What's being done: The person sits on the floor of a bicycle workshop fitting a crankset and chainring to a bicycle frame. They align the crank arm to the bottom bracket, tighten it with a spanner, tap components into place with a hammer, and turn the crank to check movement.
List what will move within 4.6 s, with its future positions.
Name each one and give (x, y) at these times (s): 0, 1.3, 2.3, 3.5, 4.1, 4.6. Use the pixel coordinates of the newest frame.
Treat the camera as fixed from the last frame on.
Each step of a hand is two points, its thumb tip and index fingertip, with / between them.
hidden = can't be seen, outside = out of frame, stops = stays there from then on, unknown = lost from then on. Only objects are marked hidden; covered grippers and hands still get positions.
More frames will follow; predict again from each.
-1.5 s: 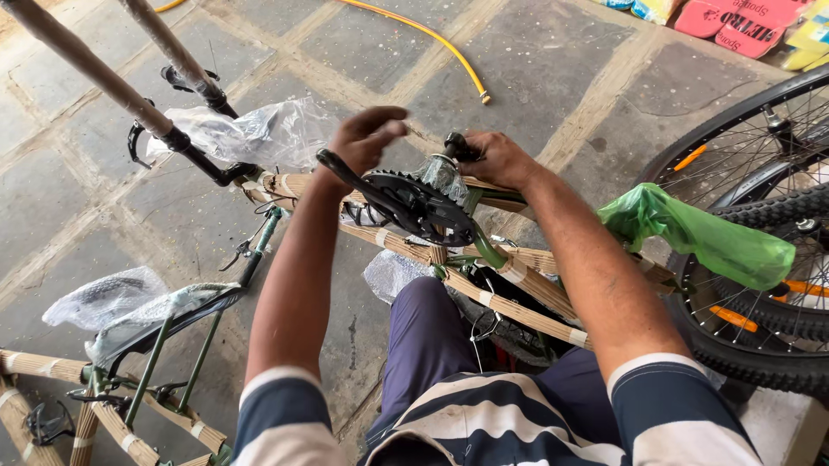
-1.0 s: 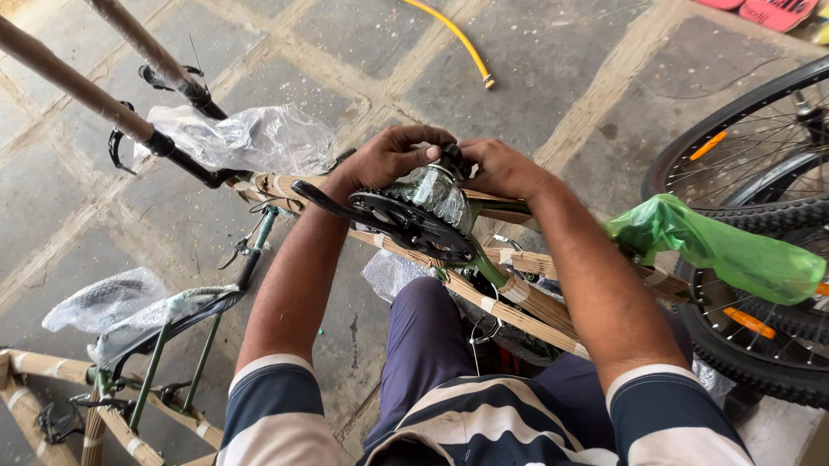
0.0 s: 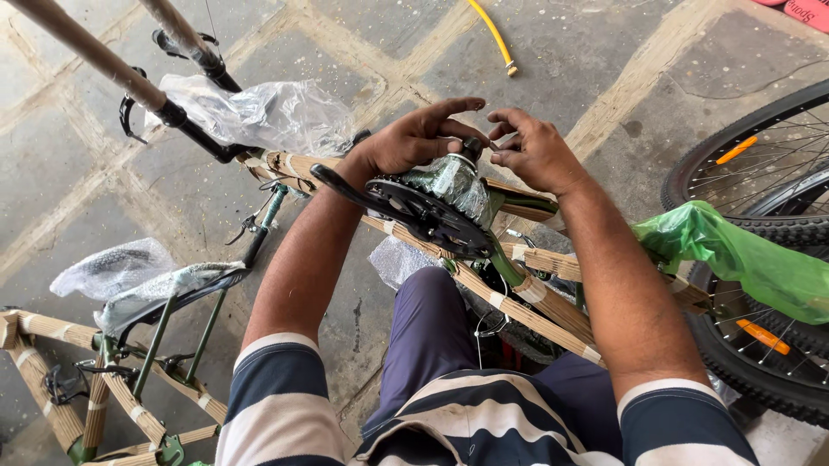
black crank arm: (474, 148) (474, 152) (525, 110) (513, 284) (536, 299) (520, 294)
left hand: (459, 149)/(482, 101) (433, 115)/(449, 89) (307, 221)/(323, 205) (311, 374)/(390, 277) (327, 362)/(401, 280) (438, 421)/(398, 305)
right hand: (493, 159)/(491, 119) (478, 182)/(461, 162) (505, 98)/(510, 113) (505, 279)/(512, 271) (524, 294)/(540, 282) (509, 292)/(514, 278)

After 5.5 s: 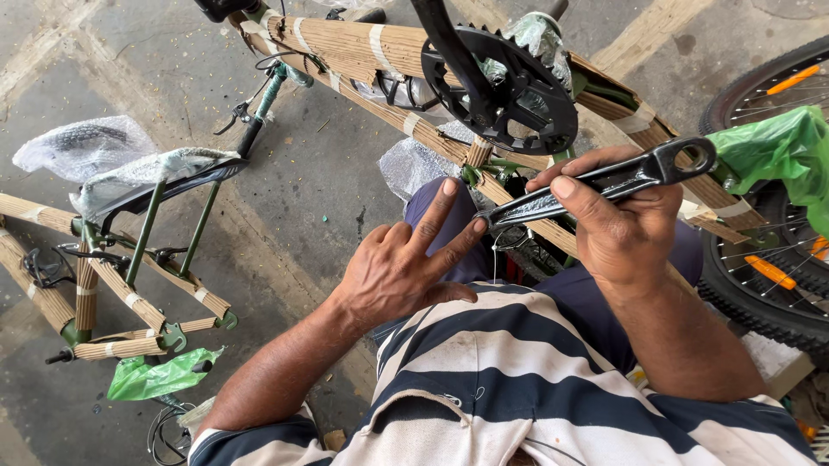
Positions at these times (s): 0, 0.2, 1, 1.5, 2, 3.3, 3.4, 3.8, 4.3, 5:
black crank arm: (601, 184) (603, 186) (567, 187) outside (557, 4) (540, 27) (541, 25) (531, 33) stops
left hand: (470, 304)/(483, 221) (465, 296)/(473, 225) (346, 291)/(437, 202) (403, 258)/(420, 207) (411, 233)/(410, 204) outside outside outside outside outside
right hand: (564, 187)/(570, 180) (586, 170)/(601, 162) (542, 186)/(551, 177) (724, 17)/outside (538, 34)/(551, 23) (525, 43)/(521, 41) (527, 54)/(515, 41) (586, 65)/(599, 58) (739, 279)/(747, 281) (550, 182)/(529, 175)

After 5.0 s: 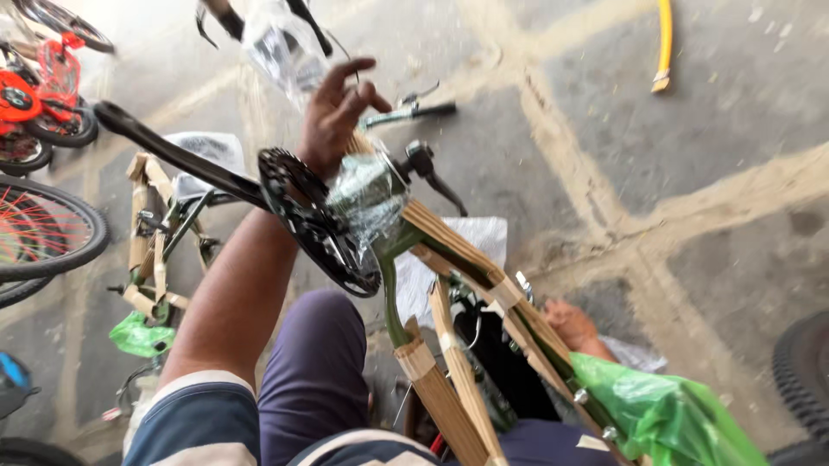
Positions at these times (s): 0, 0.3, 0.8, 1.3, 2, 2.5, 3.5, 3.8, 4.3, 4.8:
black crank arm: (438, 181) (438, 181) (438, 181) (444, 176) (452, 176) (451, 169) (507, 185) (485, 190) (478, 193) (485, 195)
thin metal tool: hidden hidden hidden (448, 278) (453, 191) (462, 175) hidden hidden hidden hidden
left hand: (369, 90)/(373, 65) (382, 82)/(390, 66) (402, 132)/(430, 120) (431, 152)/(462, 154) (437, 151)/(465, 151) (435, 151)/(463, 155) (432, 139)/(486, 96) (427, 127)/(474, 83) (428, 121)/(474, 89) (289, 115)/(326, 79)
right hand: (539, 326)/(519, 308) (585, 375)/(579, 352) outside (447, 297)/(459, 289) (453, 202)/(456, 201) (455, 189)/(468, 170) (477, 149)/(493, 180) (489, 135)/(482, 186) (475, 142)/(484, 177) (482, 150)/(494, 175)

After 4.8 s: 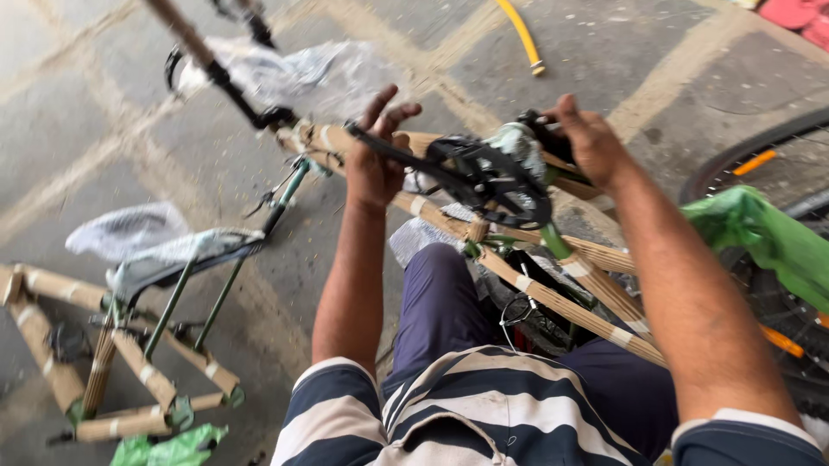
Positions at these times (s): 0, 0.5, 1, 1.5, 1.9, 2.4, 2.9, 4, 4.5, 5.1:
black crank arm: (554, 140) (551, 137) (551, 138) (550, 137) (550, 135) (548, 133) (554, 133) hidden hidden (581, 142)
left hand: (380, 122)/(394, 89) (382, 169)/(404, 118) (369, 172)/(385, 125) (380, 173)/(428, 139) (329, 194)/(386, 154) (496, 225)/(476, 81) (475, 238)/(528, 111) (326, 235)/(244, 158) unknown

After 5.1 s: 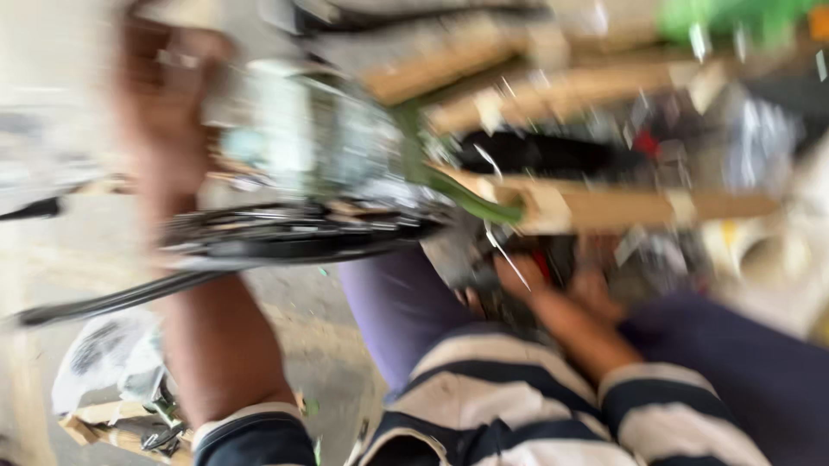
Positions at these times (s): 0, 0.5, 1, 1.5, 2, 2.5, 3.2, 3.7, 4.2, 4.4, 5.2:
black crank arm: (408, 18) (408, 18) (408, 18) (408, 18) (408, 18) outside outside outside outside stops
black chainring with crank: (304, 233) (304, 233) (304, 233) (307, 200) (309, 202) (347, 135) (282, 268) (322, 193) (339, 155) (333, 162) (303, 199)
wooden-handled hammer: hidden hidden (751, 209) hidden outside (782, 111) (733, 1) outside outside outside outside
left hand: (188, 49)/outside outside outside (61, 166)/outside (70, 162)/outside (211, 162)/(131, 158) outside outside outside outside outside
right hand: (504, 280)/(507, 275) (547, 267)/(545, 259) (745, 265)/(743, 227) unknown

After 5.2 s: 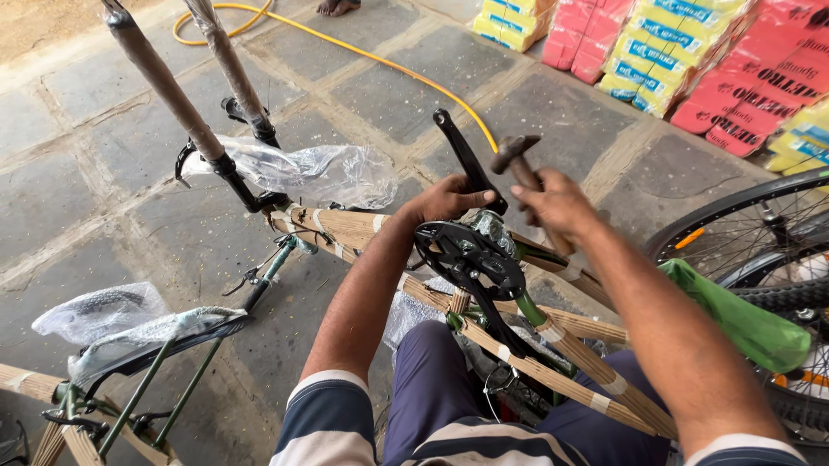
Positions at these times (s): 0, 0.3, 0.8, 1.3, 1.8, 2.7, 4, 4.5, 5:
wooden-handled hammer: (528, 181) (653, 285) hidden hidden hidden hidden hidden hidden hidden
small silver bolt: hidden hidden hidden hidden hidden hidden hidden (468, 206) (428, 176)
left hand: (493, 198)/(495, 201) (491, 206)/(498, 203) (467, 209)/(474, 205) (461, 199)/(467, 201) (483, 191)/(490, 205) (489, 186)/(490, 188) (480, 201)/(487, 196) (470, 209)/(473, 208) (427, 180)/(445, 184)
right hand: (514, 192)/(524, 194) (631, 313)/(636, 286) outside outside (789, 446)/(794, 447) (487, 212)/(477, 210) (474, 183)/(475, 176) stops

